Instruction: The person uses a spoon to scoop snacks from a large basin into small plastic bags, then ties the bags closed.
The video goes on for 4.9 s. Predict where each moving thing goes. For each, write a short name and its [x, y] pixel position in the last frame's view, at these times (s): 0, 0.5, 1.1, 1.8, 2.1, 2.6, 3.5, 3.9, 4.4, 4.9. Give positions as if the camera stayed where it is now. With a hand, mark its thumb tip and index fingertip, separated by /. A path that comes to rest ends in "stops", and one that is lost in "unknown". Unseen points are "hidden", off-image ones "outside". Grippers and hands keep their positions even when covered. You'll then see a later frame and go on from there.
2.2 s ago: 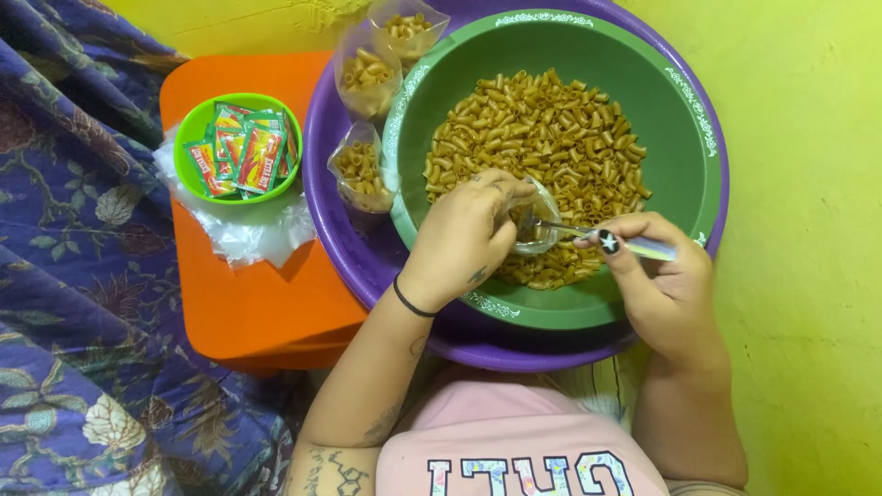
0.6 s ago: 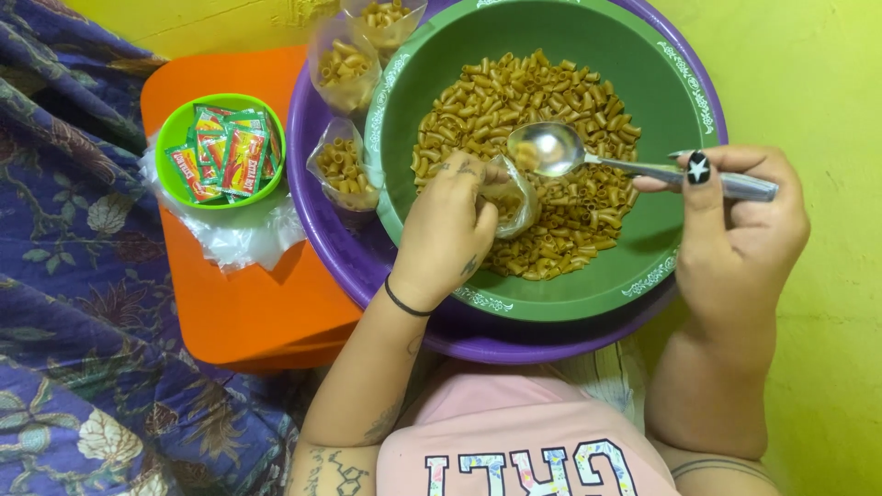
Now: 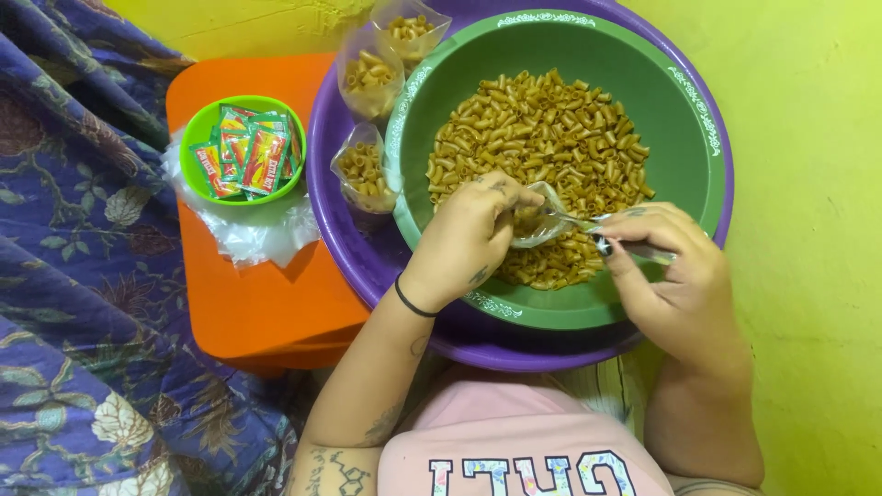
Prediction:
metal spoon: [595, 229] [614, 230] [626, 234] [610, 231] [591, 236] [649, 218] [655, 192] [676, 185] [614, 225] [622, 214]
small clear plastic snack bag: [537, 216] [532, 220] [543, 220] [533, 209] [536, 212] [534, 212] [536, 201] [525, 203] [534, 219] [540, 213]
left hand: [496, 222]/[539, 205] [493, 213]/[525, 200] [509, 210]/[516, 210] [493, 211]/[514, 203] [496, 211]/[527, 184] [500, 215]/[530, 184] [519, 216]/[512, 186] [511, 234]/[523, 231] [485, 212]/[495, 208] [496, 213]/[493, 224]
right hand: [608, 244]/[604, 236] [653, 240]/[648, 231] [657, 240]/[656, 239] [637, 240]/[635, 238] [605, 250]/[603, 242] [689, 235]/[674, 235] [696, 171]/[690, 175] [735, 169]/[731, 173] [631, 231]/[631, 239] [646, 217]/[648, 221]

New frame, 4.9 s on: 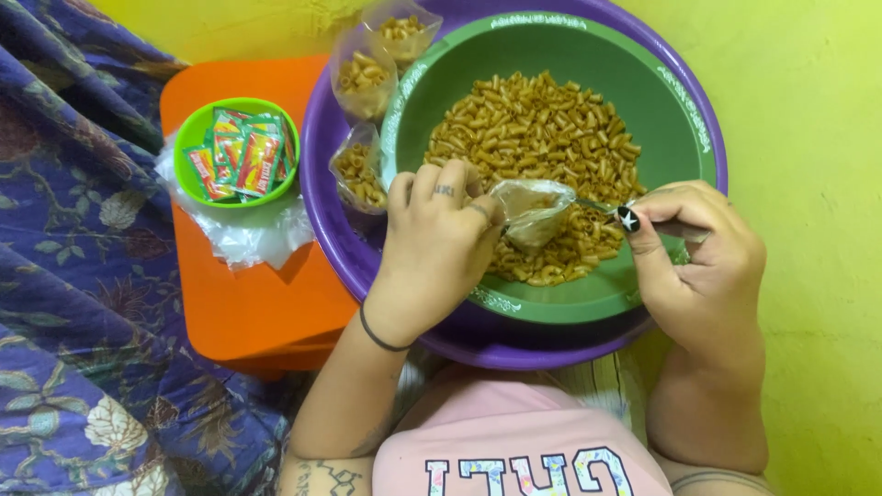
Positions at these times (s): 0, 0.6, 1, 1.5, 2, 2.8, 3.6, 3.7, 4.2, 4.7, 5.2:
metal spoon: [612, 211] [654, 177] [631, 207] hidden hidden hidden hidden hidden hidden hidden [599, 228]
small clear plastic snack bag: [532, 211] [534, 210] [537, 208] [550, 202] [557, 189] [547, 193] [526, 191] [533, 193] [537, 190] [525, 205] [519, 199]
left hand: [488, 211]/[485, 222] [498, 205]/[485, 187] [509, 202]/[493, 220] [527, 194]/[543, 188] [518, 191]/[530, 181] [498, 204]/[518, 210] [508, 209]/[517, 167] [518, 213]/[511, 184] [496, 187]/[518, 191] [495, 203]/[520, 183] [486, 205]/[506, 172]
right hand: [635, 213]/[638, 217] [688, 178]/[688, 180] [641, 230]/[631, 217] [563, 190]/[560, 193] [596, 161]/[574, 152] [562, 188]/[581, 160] [552, 173]/[549, 151] [568, 166]/[573, 148] [567, 184]/[567, 174] [556, 210]/[537, 191] [591, 274]/[580, 237]

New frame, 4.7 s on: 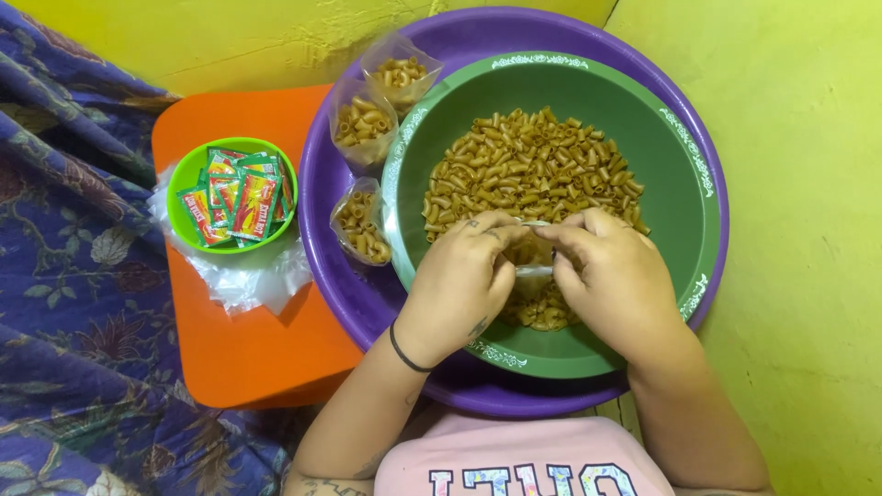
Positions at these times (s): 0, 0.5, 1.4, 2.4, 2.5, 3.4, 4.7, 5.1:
metal spoon: hidden [607, 274] [631, 214] [585, 274] [566, 270] [593, 273] [626, 230] [639, 232]
small clear plastic snack bag: [533, 254] [527, 248] [521, 247] [518, 250] [517, 248] [513, 245] [518, 248] [522, 251]
left hand: [503, 256]/[528, 234] [493, 254]/[513, 219] [527, 267]/[506, 260] [489, 275]/[507, 227] [489, 273]/[506, 226] [488, 270]/[502, 215] [505, 262]/[498, 240] [495, 268]/[507, 226]
right hand: [564, 257]/[544, 237] [600, 322]/[587, 281] [666, 193]/[651, 200] [602, 294]/[596, 287] [583, 293]/[574, 284] [610, 293]/[596, 284] [660, 220]/[658, 220] [688, 236]/[688, 232]

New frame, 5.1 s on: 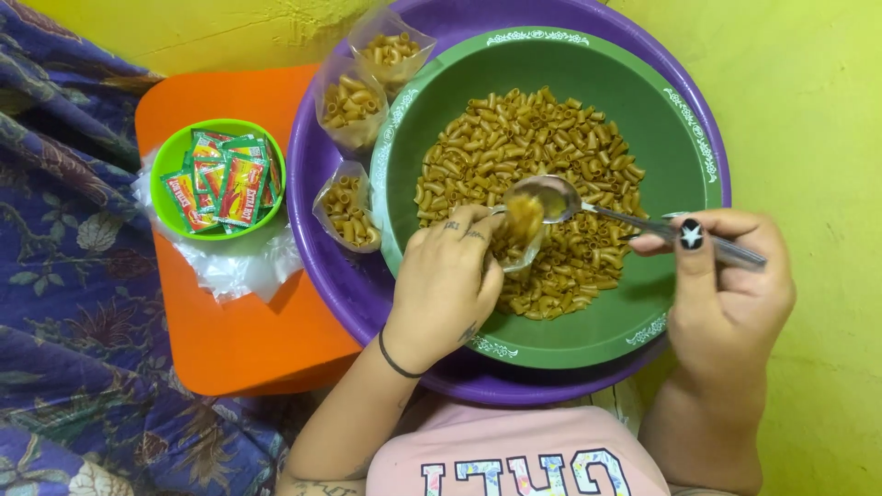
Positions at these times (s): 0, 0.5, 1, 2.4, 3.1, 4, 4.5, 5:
metal spoon: [637, 223] [630, 270] [590, 273] [558, 266] [577, 268] [558, 252] [568, 280] [576, 266]
left hand: [488, 260]/[502, 217] [481, 263]/[495, 211] [479, 261]/[494, 212] [486, 258]/[505, 214] [481, 259]/[498, 208] [480, 261]/[499, 208] [485, 238]/[494, 225] [489, 249]/[513, 214]
right hand: [688, 228]/[688, 223] [660, 304]/[660, 287] [612, 300]/[606, 288] [571, 289]/[560, 275] [604, 282]/[592, 281] [572, 274]/[565, 263] [593, 300]/[586, 301] [601, 285]/[588, 280]

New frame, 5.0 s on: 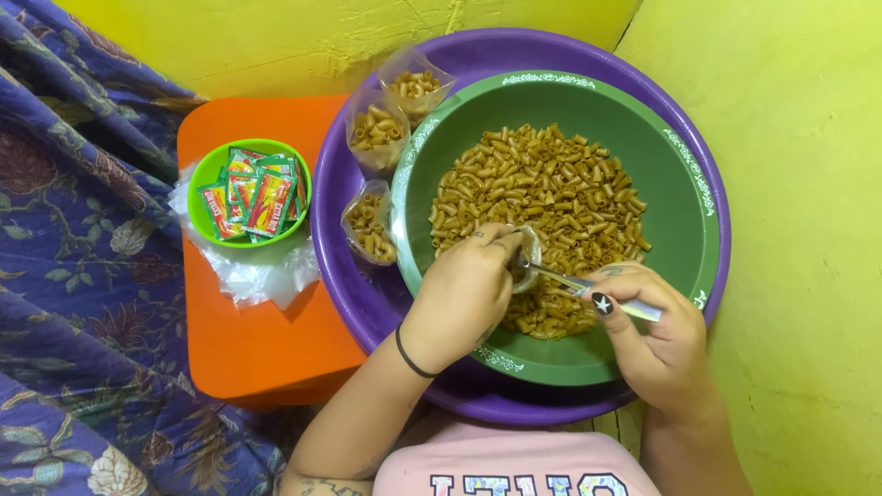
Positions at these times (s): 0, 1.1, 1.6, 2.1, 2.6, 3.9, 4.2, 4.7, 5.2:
metal spoon: [579, 285] [576, 301] [587, 296] [608, 290] [599, 297] [640, 219] [608, 218] [626, 225] [572, 285]
left hand: [497, 268]/[521, 237] [492, 262]/[503, 263] [502, 263]/[495, 267] [481, 276]/[499, 280] [485, 268]/[494, 256] [487, 261]/[493, 263] [485, 262]/[497, 259] [487, 262]/[487, 270] [484, 260]/[512, 237]
right hand: [601, 303]/[590, 298] [601, 322]/[592, 323] [613, 318]/[597, 314] [641, 317]/[631, 309] [630, 323]/[621, 317] [680, 229]/[662, 215] [642, 223]/[628, 213] [683, 234]/[672, 224] [594, 311]/[581, 299]

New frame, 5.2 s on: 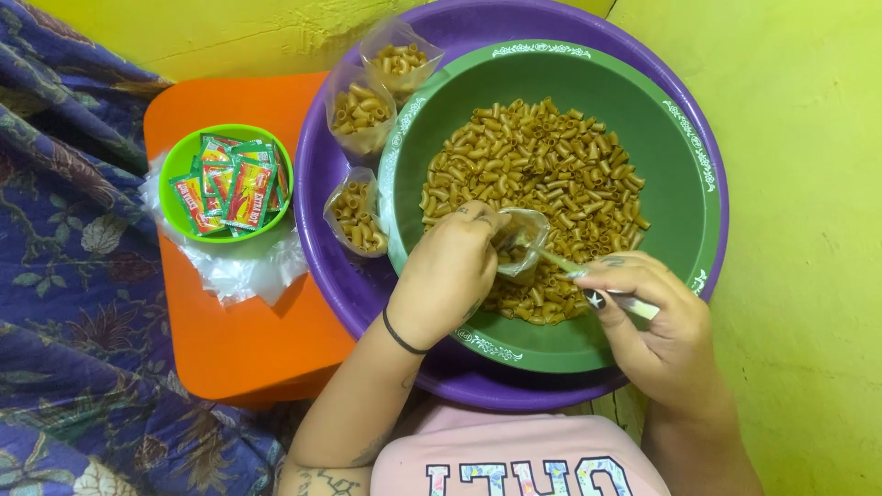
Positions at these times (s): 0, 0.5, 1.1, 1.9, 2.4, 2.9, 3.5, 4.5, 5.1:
metal spoon: [573, 269] [569, 264] [558, 263] [592, 271] [587, 276] [580, 279] [578, 273] [622, 213] [621, 251]
left hand: [479, 244]/[507, 219] [480, 247]/[510, 215] [484, 249]/[510, 216] [483, 246]/[502, 204] [484, 251]/[496, 230] [489, 237]/[503, 234] [482, 250]/[509, 224] [498, 245]/[484, 210] [475, 246]/[495, 237]
right hand: [597, 296]/[583, 284] [596, 290]/[585, 279] [577, 288]/[567, 279] [621, 294]/[613, 296] [619, 298]/[603, 296] [614, 303]/[596, 299] [603, 298]/[591, 289] [661, 210]/[645, 208] [667, 290]/[656, 268]

